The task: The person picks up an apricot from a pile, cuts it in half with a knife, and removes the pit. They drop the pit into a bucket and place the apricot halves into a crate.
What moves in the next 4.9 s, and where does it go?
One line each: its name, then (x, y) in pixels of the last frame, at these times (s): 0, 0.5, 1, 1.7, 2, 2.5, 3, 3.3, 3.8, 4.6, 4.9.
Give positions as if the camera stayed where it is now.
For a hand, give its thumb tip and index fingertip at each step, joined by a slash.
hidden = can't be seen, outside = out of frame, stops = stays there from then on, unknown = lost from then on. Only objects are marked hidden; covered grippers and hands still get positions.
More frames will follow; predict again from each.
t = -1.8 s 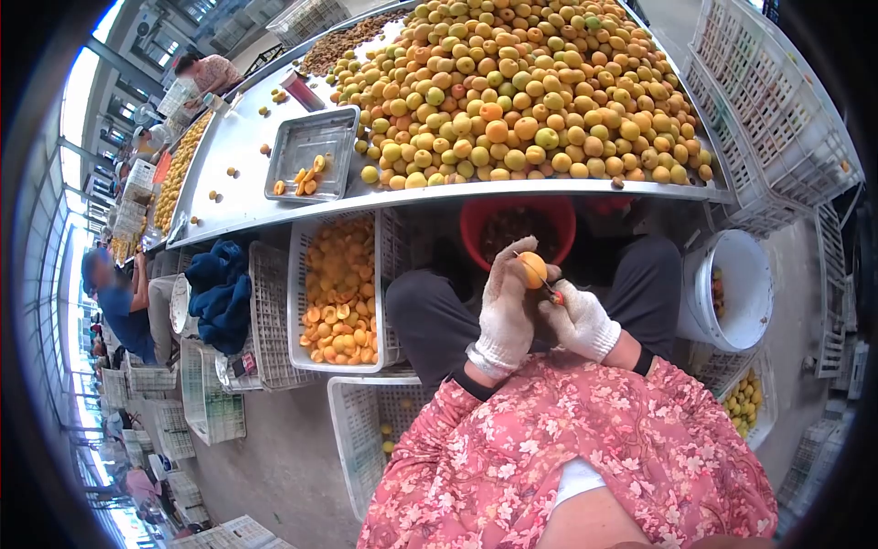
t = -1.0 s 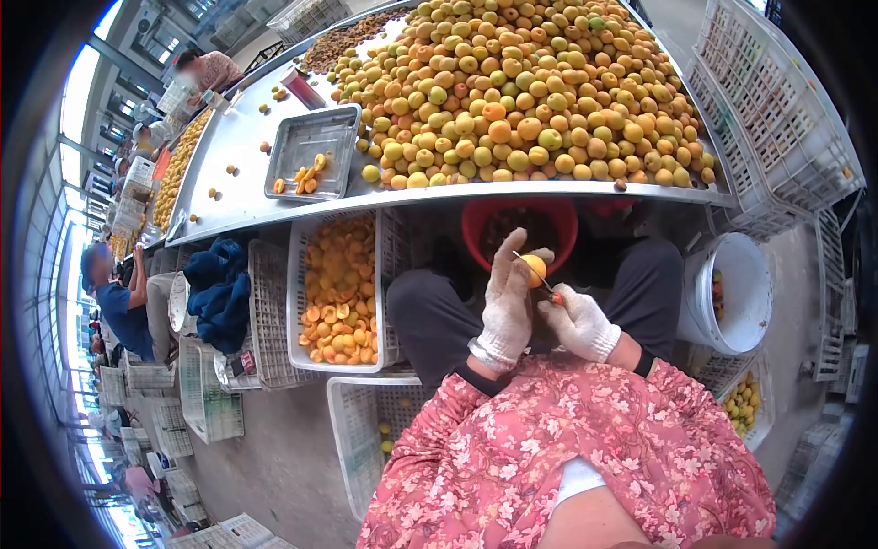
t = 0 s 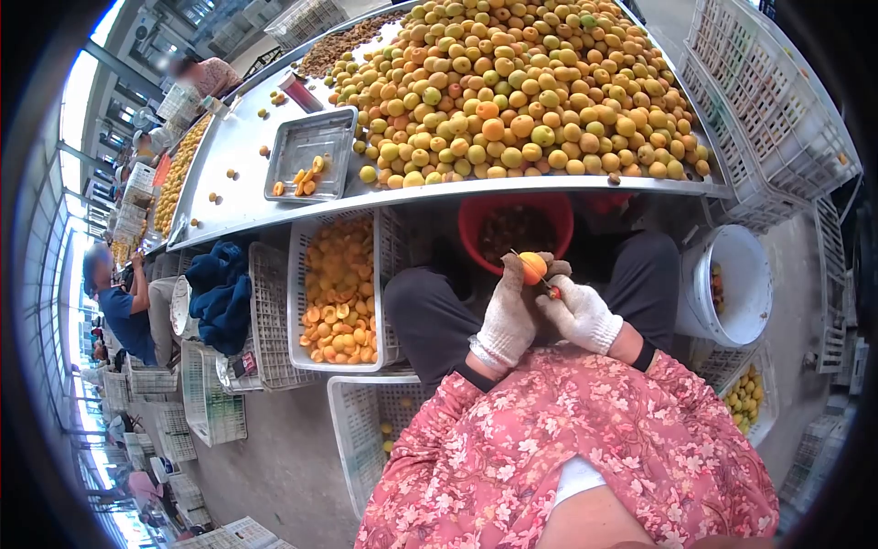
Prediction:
red-handled curved pitting knife: (550, 287) (546, 290) (555, 302) (561, 310) (560, 310) (559, 310) (554, 303) (580, 267) (581, 261) (561, 274) (591, 244)
orange apricot: (531, 268) (528, 277) (535, 283) (543, 289) (543, 290) (544, 289) (544, 292) (541, 294) (544, 292) (532, 299) (533, 303)
left hand: (504, 256)/(549, 255) (540, 277)/(535, 256) (546, 291)/(545, 261) (551, 305)/(550, 271) (552, 305)/(553, 272) (551, 305)/(553, 271) (542, 305)/(549, 276) (535, 292)/(544, 278) (520, 283)/(539, 278) (538, 307)/(535, 281) (543, 312)/(536, 287)
right hand: (540, 302)/(546, 291) (538, 304)/(540, 293) (542, 315)/(539, 298) (548, 317)/(557, 269) (549, 320)/(558, 272) (549, 319)/(555, 271) (549, 316)/(550, 283) (557, 292)/(557, 276) (563, 274)/(558, 272) (544, 301)/(544, 293) (563, 256)/(560, 248)

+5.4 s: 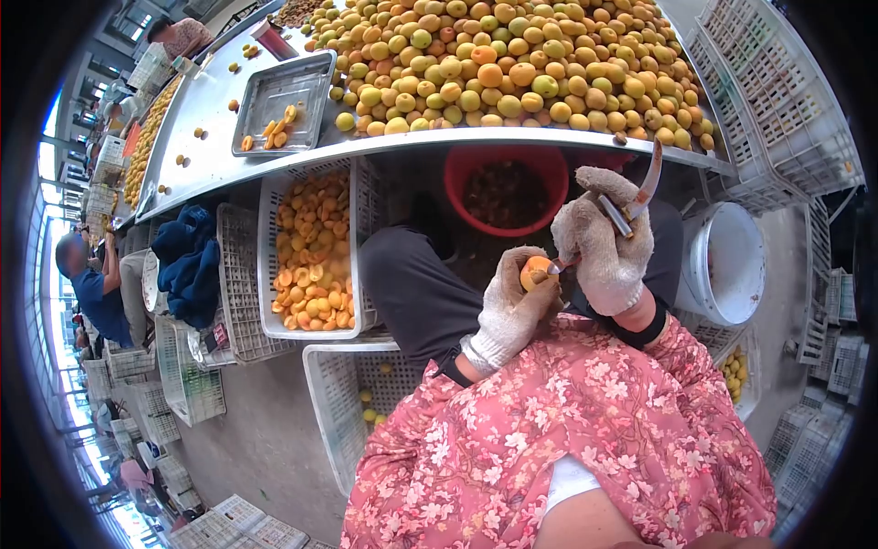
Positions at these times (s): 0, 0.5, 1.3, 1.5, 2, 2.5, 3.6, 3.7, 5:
red-handled curved pitting knife: (630, 211) (615, 194) (595, 219) (566, 191) (534, 164) (568, 219) (586, 160) (570, 193) (558, 211)
orange apricot: (538, 273) (543, 279) (550, 271) (541, 256) (515, 223) hidden hidden hidden hidden
orange apricot: (490, 74) (490, 74) (490, 74) (490, 74) (490, 74) (490, 74) (519, 156) (524, 176) (526, 215)
left hand: (553, 282)/(542, 257) (563, 288)/(550, 263) (558, 270)/(560, 262) (547, 254)/(551, 245) (516, 223)/(513, 199) (346, 167)/(334, 160) (491, 132)/(524, 137) (497, 154)/(528, 155) (520, 204)/(525, 188)
right hand: (581, 212)/(582, 175) (576, 186)/(579, 172) (597, 171)/(601, 178) (554, 224)/(554, 210) (518, 182)/(524, 169) (546, 231)/(544, 228) (584, 188)/(579, 192) (568, 210)/(565, 211) (560, 216)/(564, 267)

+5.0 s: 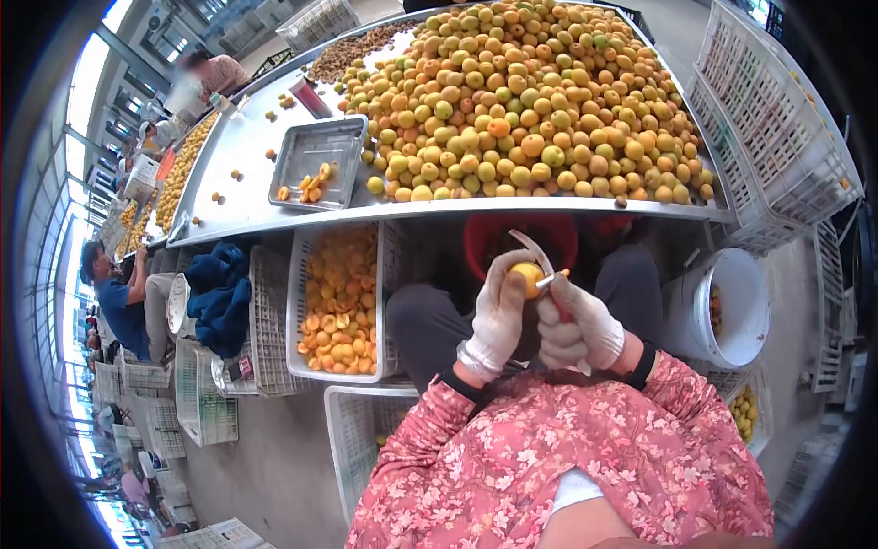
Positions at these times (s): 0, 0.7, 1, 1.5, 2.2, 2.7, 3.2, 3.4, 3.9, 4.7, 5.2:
red-handled curved pitting knife: (551, 277) (548, 292) (545, 293) (547, 298) (553, 302) (550, 298) (549, 294) (553, 291) (549, 300) (543, 312) (546, 321)
orange apricot: (527, 280) (518, 261) (523, 265) (524, 268) (534, 276) (530, 275) (531, 276) (528, 272) (528, 280) (527, 299) (535, 309)
left hand: (520, 272)/(526, 258) (502, 264)/(515, 238) (514, 266)/(524, 244) (495, 257)/(525, 244) (500, 263)/(548, 261) (499, 261)/(544, 265) (503, 263)/(555, 272) (519, 267)/(543, 257) (539, 281)/(537, 263) (535, 308)/(540, 278) (541, 319)/(542, 287)
right hand: (552, 282)/(556, 324) (538, 310)/(540, 307) (532, 311)/(534, 306) (535, 316)/(536, 297) (539, 310)/(539, 301) (539, 309)/(535, 289) (540, 307)/(535, 302) (546, 308)/(546, 297) (539, 311)/(541, 288) (534, 328)/(530, 309) (541, 331)/(547, 286)

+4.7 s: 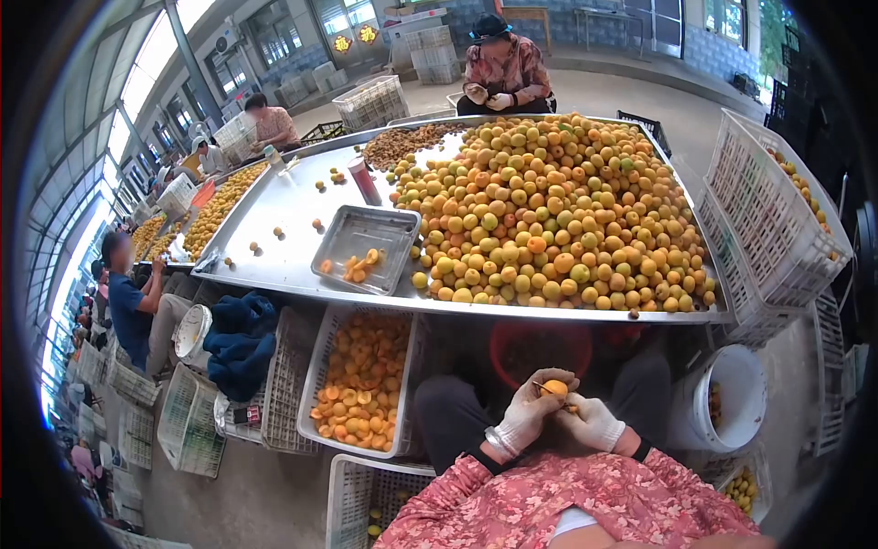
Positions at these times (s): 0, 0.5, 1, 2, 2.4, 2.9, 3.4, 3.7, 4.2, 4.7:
red-handled curved pitting knife: (565, 404) (566, 412) (583, 408) (585, 351) (586, 346) (600, 343) (593, 364) (631, 351) (628, 363) (618, 387)
orange apricot: (554, 391) (558, 402) (560, 403) (564, 383) (561, 372) (558, 366) (561, 401) (554, 404) (560, 412) (560, 411)
left hand: (561, 399)/(567, 375) (563, 409)/(566, 383) (563, 417)/(564, 389) (567, 399)/(563, 362) (572, 377)/(559, 352) (525, 355)/(558, 356) (559, 391)/(563, 382) (555, 395)/(556, 385) (572, 413)/(566, 394) (572, 417)/(565, 396)
right hand: (557, 416)/(554, 402) (560, 420)/(569, 383) (571, 413)/(571, 392) (566, 351)/(563, 360) (560, 346)/(564, 352) (576, 339)/(576, 343) (567, 360)/(570, 361) (616, 340)/(609, 338) (602, 358)/(604, 339) (580, 385)/(589, 363)

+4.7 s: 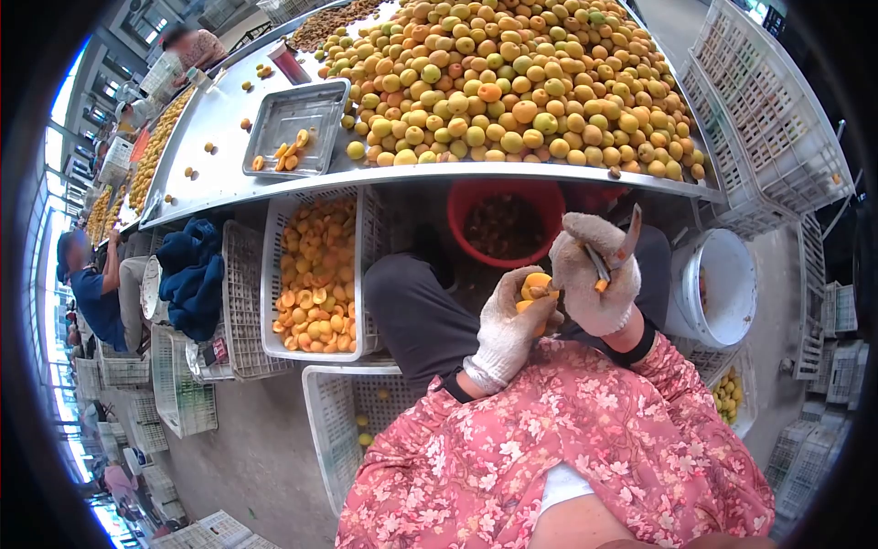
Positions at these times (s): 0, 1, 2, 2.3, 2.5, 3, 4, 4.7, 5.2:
red-handled curved pitting knife: (613, 261) (587, 259) (594, 257) (577, 267) (578, 254) (593, 233) (589, 247) (603, 251) (571, 278)
orange apricot: (535, 291) (548, 295) (397, 232) hidden hidden hidden hidden hidden hidden
orange apricot: (488, 93) (488, 93) (488, 93) (488, 93) (488, 93) (494, 88) (566, 260) (558, 264) (549, 279)
left hand: (551, 299)/(539, 271) (562, 311)/(553, 276) (377, 218)/(390, 210) (336, 214)/(327, 208) (428, 134)/(416, 119) (496, 99)/(499, 77) (560, 246)/(573, 235) (548, 262)/(564, 249) (537, 269)/(555, 261)
right hand: (560, 257)/(570, 225) (593, 202)/(589, 211) (583, 232)/(576, 233) (558, 269)/(552, 269) (563, 259)/(556, 268) (587, 239)/(588, 241) (574, 273)/(581, 249) (591, 269)/(584, 260) (566, 296)/(566, 295)

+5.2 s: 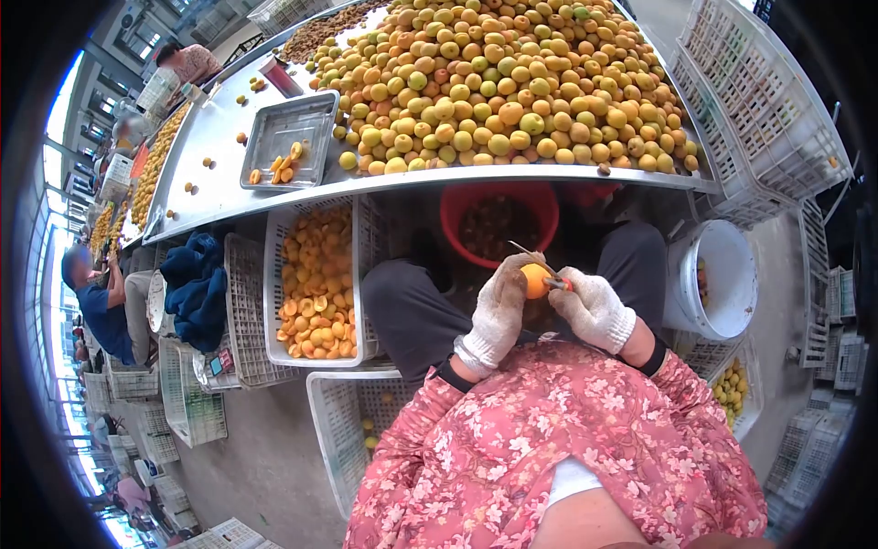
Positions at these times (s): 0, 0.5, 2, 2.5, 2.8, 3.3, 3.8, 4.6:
red-handled curved pitting knife: (557, 279) (539, 273) (542, 289) (546, 284) (544, 277) (538, 272) (540, 276) (549, 282)
orange apricot: (534, 281) (522, 286) (522, 263) (528, 263) (526, 255) (517, 247) (521, 254) (520, 270)
left hand: (519, 272)/(540, 262) (505, 266)/(528, 272) (507, 265)/(531, 249) (518, 258)/(532, 236) (511, 252)/(537, 237) (499, 241)/(531, 231) (490, 242)/(545, 250) (527, 282)/(521, 248)
right hand: (551, 297)/(553, 296) (539, 281)/(530, 301) (528, 299)/(532, 286) (534, 296)/(536, 290) (531, 288)/(532, 281) (525, 285)/(530, 271) (529, 290)/(526, 264) (538, 294)/(535, 239)

